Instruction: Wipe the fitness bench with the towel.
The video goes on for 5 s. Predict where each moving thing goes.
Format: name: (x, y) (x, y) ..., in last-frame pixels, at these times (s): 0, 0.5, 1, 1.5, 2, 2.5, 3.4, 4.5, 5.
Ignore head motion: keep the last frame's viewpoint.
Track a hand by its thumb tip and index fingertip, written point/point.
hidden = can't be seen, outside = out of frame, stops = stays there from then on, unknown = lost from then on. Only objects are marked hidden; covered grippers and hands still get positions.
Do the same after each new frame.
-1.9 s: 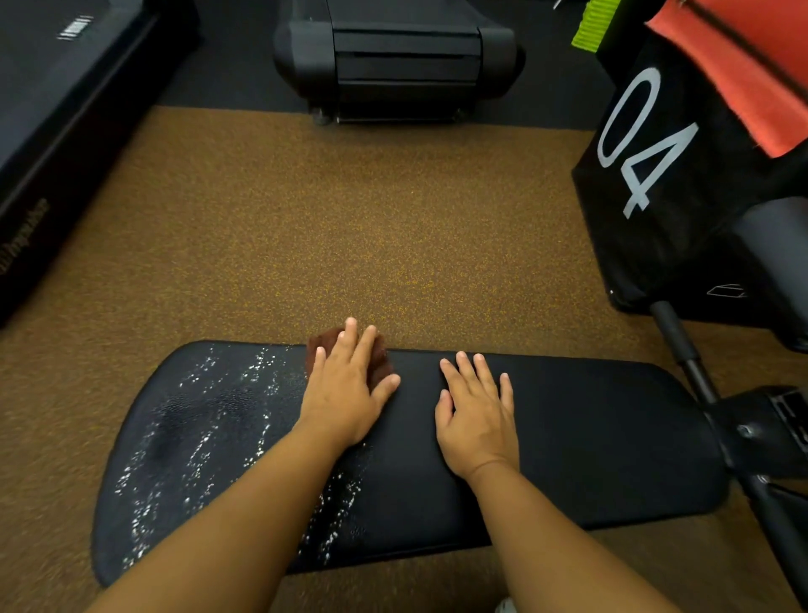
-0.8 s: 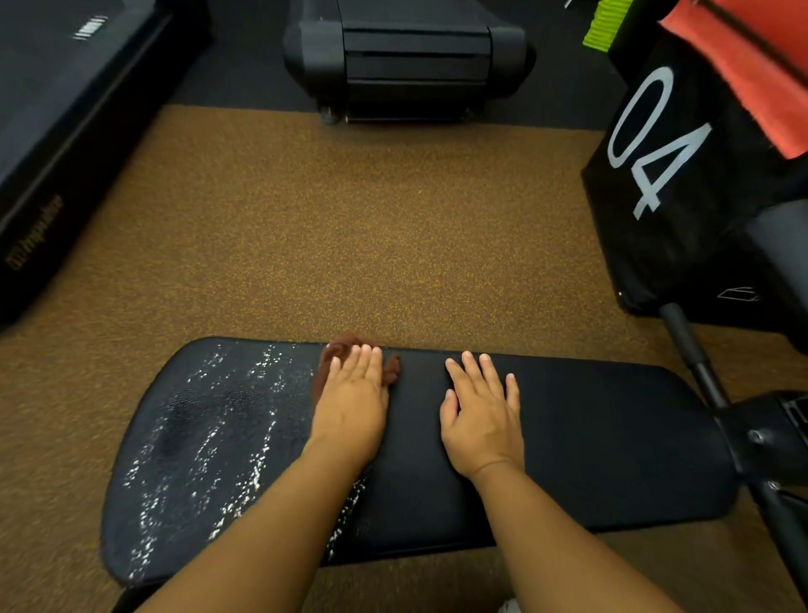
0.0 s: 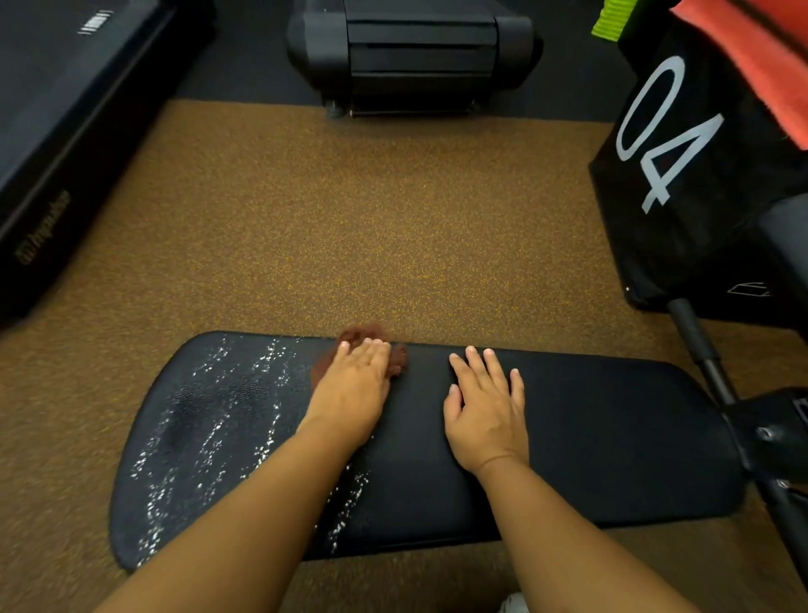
brown towel: (360, 358) (354, 386) (328, 387) (333, 406) (365, 502) (345, 491) (326, 474) (342, 478) (319, 450)
left hand: (383, 364)/(383, 329) (373, 407)/(372, 364) (364, 398)/(340, 358) (357, 425)/(369, 392) (386, 540)/(415, 482) (359, 521)/(385, 462) (359, 513)/(338, 463) (370, 523)/(357, 477) (323, 463)/(318, 449)
right hand: (456, 385)/(455, 353) (456, 386)/(455, 354) (437, 432)/(442, 389) stops

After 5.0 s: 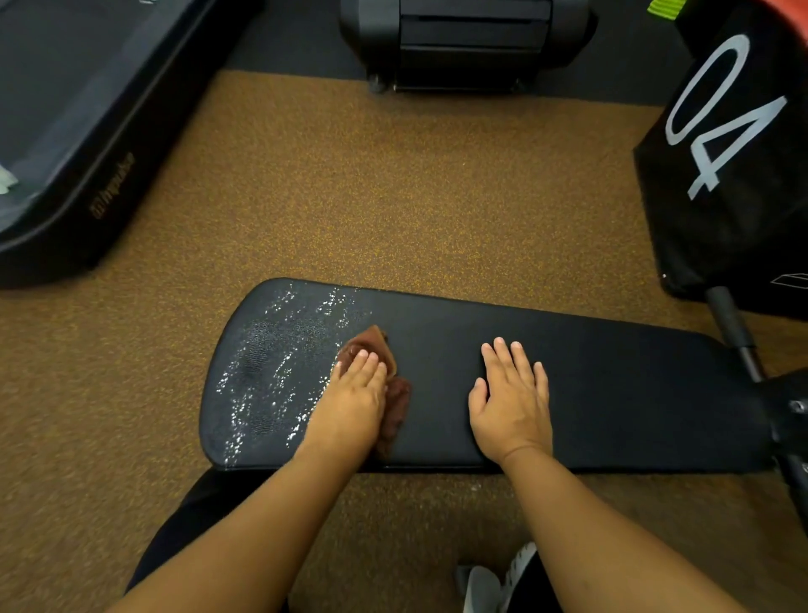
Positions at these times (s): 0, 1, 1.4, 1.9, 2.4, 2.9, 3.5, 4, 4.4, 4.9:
brown towel: (374, 386) (411, 435) (361, 420) (366, 386) (427, 333) (372, 320) (356, 306) (371, 309) (372, 313) (354, 329)
left hand: (379, 395)/(371, 386) (404, 489)/(426, 469) (358, 443)/(372, 424) (339, 348)/(367, 332) (291, 350)/(308, 329) (283, 350)/(298, 317) (272, 354)/(297, 318) (270, 370)/(296, 317) (266, 362)/(297, 319) (265, 361)/(297, 321)
right hand: (482, 379)/(488, 343) (481, 379)/(488, 343) (481, 379)/(487, 345) (377, 348)/(381, 311) (409, 307)/(432, 275) (360, 281)/(364, 279) (334, 293)/(334, 282) (379, 305)/(372, 299) (379, 319)/(368, 305) (340, 349)/(332, 329)

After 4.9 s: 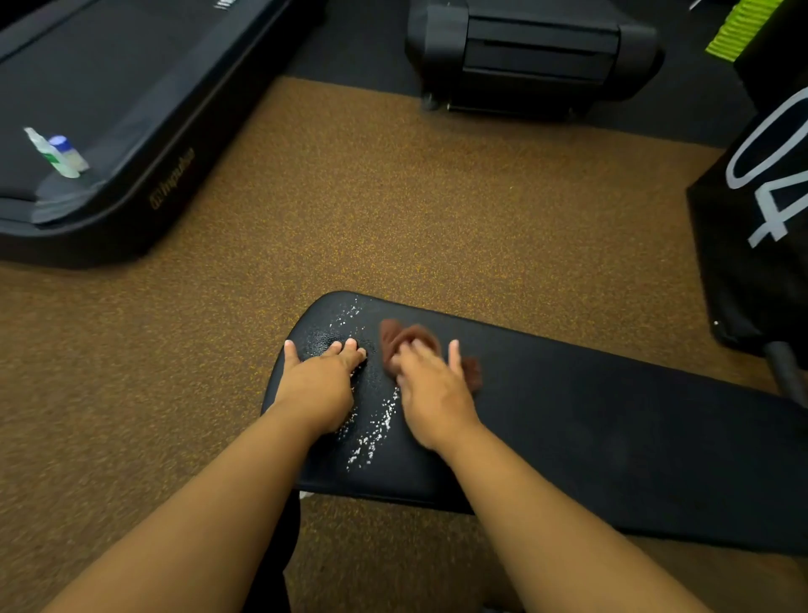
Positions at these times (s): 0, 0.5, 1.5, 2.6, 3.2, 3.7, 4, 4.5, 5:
brown towel: (420, 354) (394, 429) (420, 399) (383, 437) (375, 495) (450, 360) (433, 347) (381, 339) (347, 317)
left hand: (330, 377)/(361, 338) (328, 382)/(361, 339) (323, 380)/(361, 340) (333, 378)/(363, 340) (330, 377)/(362, 339) (330, 377)/(362, 335) (308, 348)/(319, 311) (290, 356)/(292, 327) (288, 357)/(293, 329)
right hand: (405, 373)/(397, 351) (413, 446)/(392, 429) (409, 417)/(397, 390) (384, 451)/(368, 428) (395, 526)/(371, 514) (427, 337)/(429, 315) (420, 302)/(422, 298) (360, 289)/(364, 291) (332, 329)/(323, 315)

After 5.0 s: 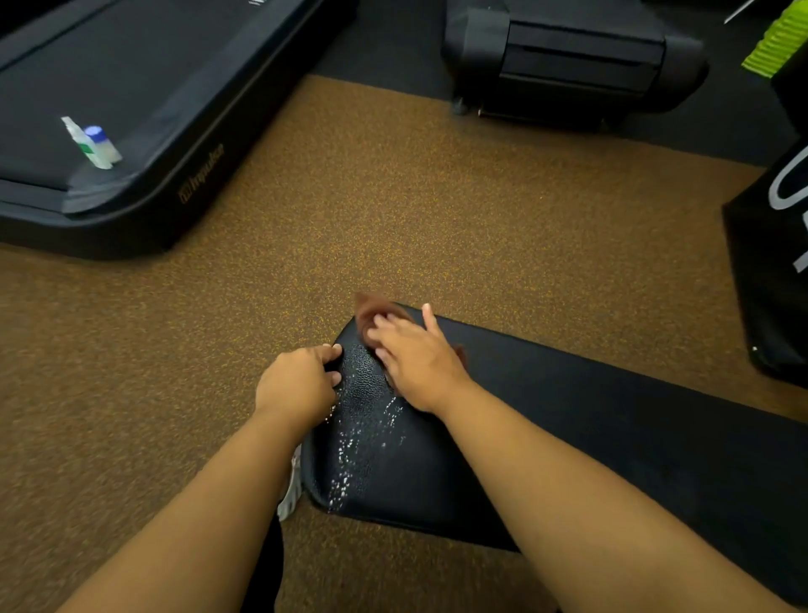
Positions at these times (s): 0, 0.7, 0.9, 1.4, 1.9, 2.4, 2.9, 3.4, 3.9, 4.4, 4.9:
brown towel: (395, 331) (412, 335) (412, 357) (419, 355) (384, 435) (408, 437) (421, 330) (350, 317) (334, 369) (315, 434) (366, 418)
left hand: (332, 370)/(337, 339) (334, 370)/(335, 342) (334, 372)/(335, 343) (333, 371)/(335, 342) (333, 370)/(334, 343) (334, 372)/(336, 343) (332, 370)/(334, 341) (294, 350)/(297, 333) (264, 350)/(280, 336) (271, 355)/(292, 344) (285, 362)/(304, 353)
right hand: (381, 343)/(369, 327) (397, 354)/(385, 332) (423, 364)/(405, 344) (419, 370)/(402, 350) (395, 465)/(368, 439) (435, 463)/(407, 439) (420, 297)/(416, 303) (330, 329)/(332, 333) (285, 424)/(299, 427) (328, 442)/(306, 430) (380, 423)/(357, 405)

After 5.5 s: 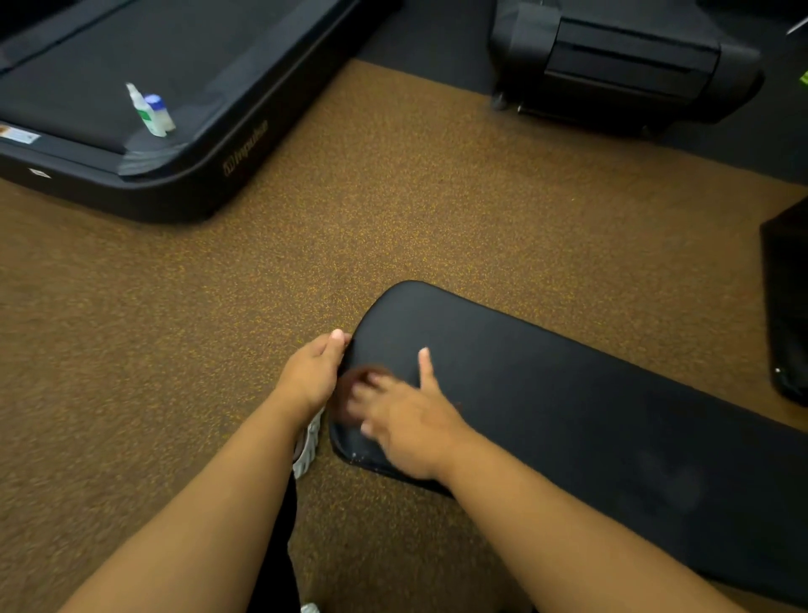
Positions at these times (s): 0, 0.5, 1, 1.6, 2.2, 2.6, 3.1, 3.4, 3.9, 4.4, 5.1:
brown towel: (364, 396) (332, 387) (436, 457) (332, 448) (470, 487) (426, 424) (733, 492) (577, 476) outside (622, 402) (630, 403)
left hand: (342, 331)/(358, 345) (318, 322)/(332, 331) (312, 329)/(325, 336) (307, 331)/(322, 337) (350, 331)/(362, 330) (363, 347)/(370, 331) (510, 406)/(526, 375) (540, 400)/(554, 371) (581, 405)/(592, 376) (579, 382)/(588, 349) (607, 393)/(619, 356)
right hand: (363, 419)/(341, 399) (327, 406)/(312, 402) (438, 511)/(436, 510) (337, 478)/(325, 453) (487, 479)/(468, 479) (371, 446)/(356, 416) (715, 500)/(723, 475) (514, 446)/(512, 409) outside (619, 398)/(596, 374) (586, 389)/(574, 374)

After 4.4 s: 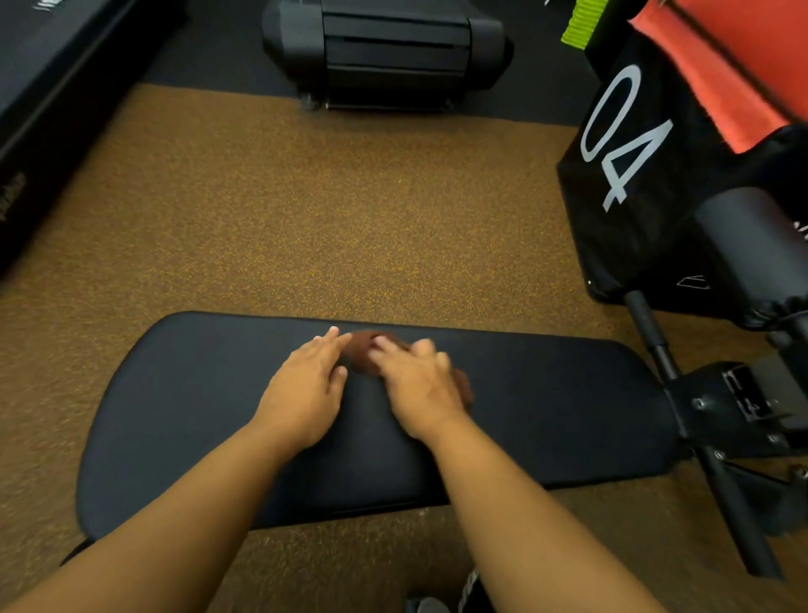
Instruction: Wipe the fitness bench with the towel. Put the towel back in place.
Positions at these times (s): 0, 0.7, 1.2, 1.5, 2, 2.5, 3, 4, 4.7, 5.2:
brown towel: (398, 367) (413, 363) (603, 353) (669, 424) (553, 506) (461, 499) (675, 499) outside outside hidden
left hand: (343, 364)/(350, 328) (368, 365)/(376, 326) (420, 390)/(418, 342) (416, 400)/(418, 352) (418, 393)/(422, 344) (435, 390)/(447, 361) (754, 368)/(772, 400) unknown
right hand: (391, 364)/(372, 348) (367, 366)/(360, 355) (613, 351)/(600, 333) (670, 393)/(659, 398) (593, 472)/(626, 473) (469, 421)/(460, 431) (707, 467)/(672, 436) unknown

